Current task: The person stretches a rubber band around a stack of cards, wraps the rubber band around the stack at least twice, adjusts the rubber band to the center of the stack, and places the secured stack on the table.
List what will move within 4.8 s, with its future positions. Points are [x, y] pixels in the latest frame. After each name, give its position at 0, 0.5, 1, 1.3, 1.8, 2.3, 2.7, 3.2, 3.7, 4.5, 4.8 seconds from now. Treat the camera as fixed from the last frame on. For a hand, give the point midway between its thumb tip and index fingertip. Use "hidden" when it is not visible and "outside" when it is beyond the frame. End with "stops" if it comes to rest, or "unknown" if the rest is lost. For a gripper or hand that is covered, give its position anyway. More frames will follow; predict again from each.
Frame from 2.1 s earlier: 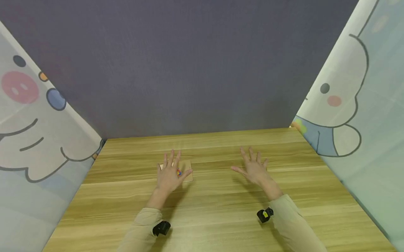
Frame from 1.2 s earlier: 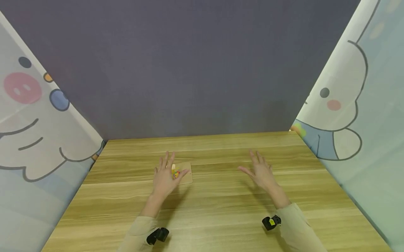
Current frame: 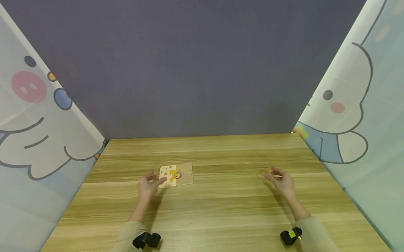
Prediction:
left hand: [156, 178] [158, 180] [162, 182] [164, 182] [165, 186] [165, 186] [166, 185] [164, 184] [161, 181] stops

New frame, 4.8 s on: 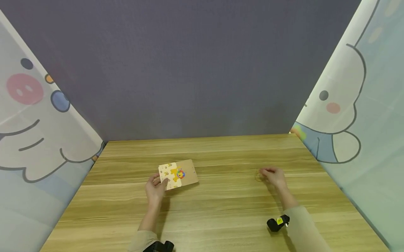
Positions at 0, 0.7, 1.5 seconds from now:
stack of cards with cartoon lion: [178, 174] [192, 173] [203, 172]
yellow rubber band: [259, 174] [254, 175] [241, 174]
left hand: [161, 180] [174, 176] [184, 175]
right hand: [263, 173] [258, 169] [242, 169]

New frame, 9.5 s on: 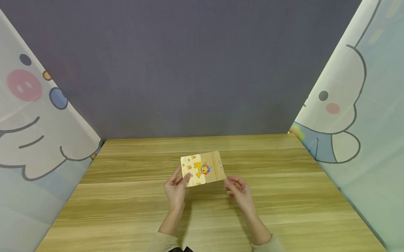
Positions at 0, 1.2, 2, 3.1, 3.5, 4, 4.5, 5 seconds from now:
stack of cards with cartoon lion: [203, 169] [208, 168] [208, 169] [209, 171] [210, 173] stops
yellow rubber band: [215, 167] [218, 166] [218, 167] [219, 169] [220, 171] stops
left hand: [183, 173] [189, 171] [190, 172] [190, 172] [191, 175] stops
right hand: [229, 184] [214, 186] [216, 186] [226, 184] [227, 168] [223, 160] [221, 161] [221, 162]

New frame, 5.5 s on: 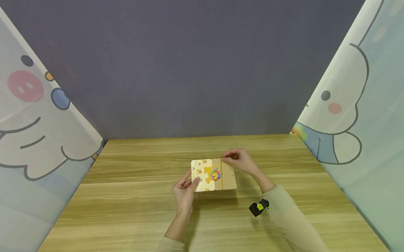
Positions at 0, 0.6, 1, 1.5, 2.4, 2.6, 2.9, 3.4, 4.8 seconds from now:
right hand: [222, 161] [219, 163] [220, 163] [216, 164] [217, 165] [218, 165] [218, 161] [231, 162] [222, 195]

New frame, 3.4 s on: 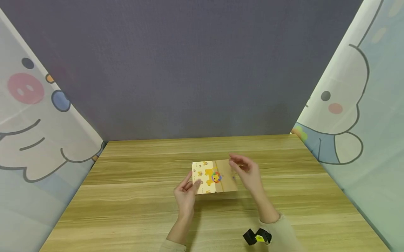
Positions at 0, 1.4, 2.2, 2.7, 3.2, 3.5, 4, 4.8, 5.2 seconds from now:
right hand: [231, 162] [222, 196] [214, 194] [214, 194] [210, 196] [214, 201] [221, 188] [218, 161] [217, 165]

